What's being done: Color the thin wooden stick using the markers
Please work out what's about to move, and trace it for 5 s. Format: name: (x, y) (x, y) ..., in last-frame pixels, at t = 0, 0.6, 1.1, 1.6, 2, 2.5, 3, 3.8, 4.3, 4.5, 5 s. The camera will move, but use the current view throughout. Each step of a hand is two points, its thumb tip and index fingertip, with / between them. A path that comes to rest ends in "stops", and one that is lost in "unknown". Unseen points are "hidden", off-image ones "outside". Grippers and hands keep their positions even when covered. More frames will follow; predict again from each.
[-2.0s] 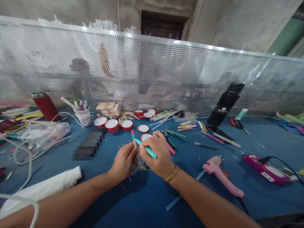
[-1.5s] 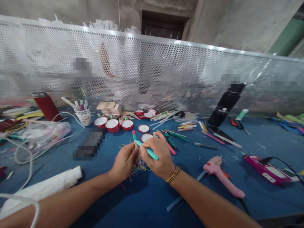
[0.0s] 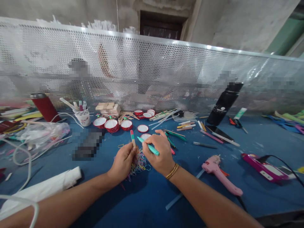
right hand: (145, 143)/(145, 147) (144, 144)/(145, 147) (142, 146)/(143, 149) (142, 145)/(143, 148) (143, 142)/(142, 137) (146, 141)/(147, 140) (147, 141)/(145, 138) (145, 146)/(144, 144) (145, 145)/(143, 140) (146, 145)/(146, 142) (144, 145)/(144, 146)

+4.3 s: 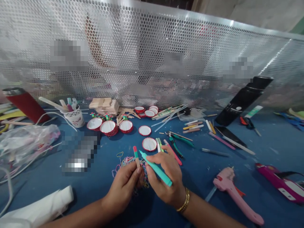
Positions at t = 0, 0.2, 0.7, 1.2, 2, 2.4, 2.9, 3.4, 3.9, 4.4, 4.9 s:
right hand: (150, 167)/(149, 162) (152, 166)/(152, 164) (149, 167)/(150, 169) stops

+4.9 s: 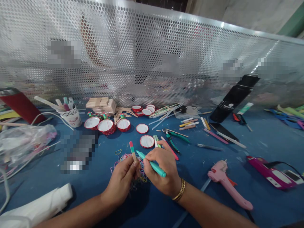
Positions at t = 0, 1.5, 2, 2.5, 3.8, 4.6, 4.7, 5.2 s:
thin wooden stick with colored bands: (133, 153) (137, 156) (138, 160) (137, 159) stops
teal marker: (152, 164) (180, 130) (173, 156) (169, 153) hidden hidden hidden (176, 162)
lime green marker: (159, 144) (159, 144) (159, 144) (159, 144) (157, 141) (158, 139) (158, 139) (168, 131)
left hand: (139, 160)/(138, 172) (142, 164)/(142, 173) (143, 166)/(144, 175) (143, 167)/(145, 170) (142, 166)/(145, 172) stops
right hand: (146, 159)/(147, 163) (176, 128)/(177, 118) (174, 159)/(174, 155) (169, 154)/(170, 153) (158, 149)/(162, 149) (164, 145)/(166, 147) (163, 144)/(165, 146) (175, 131)/(167, 130)

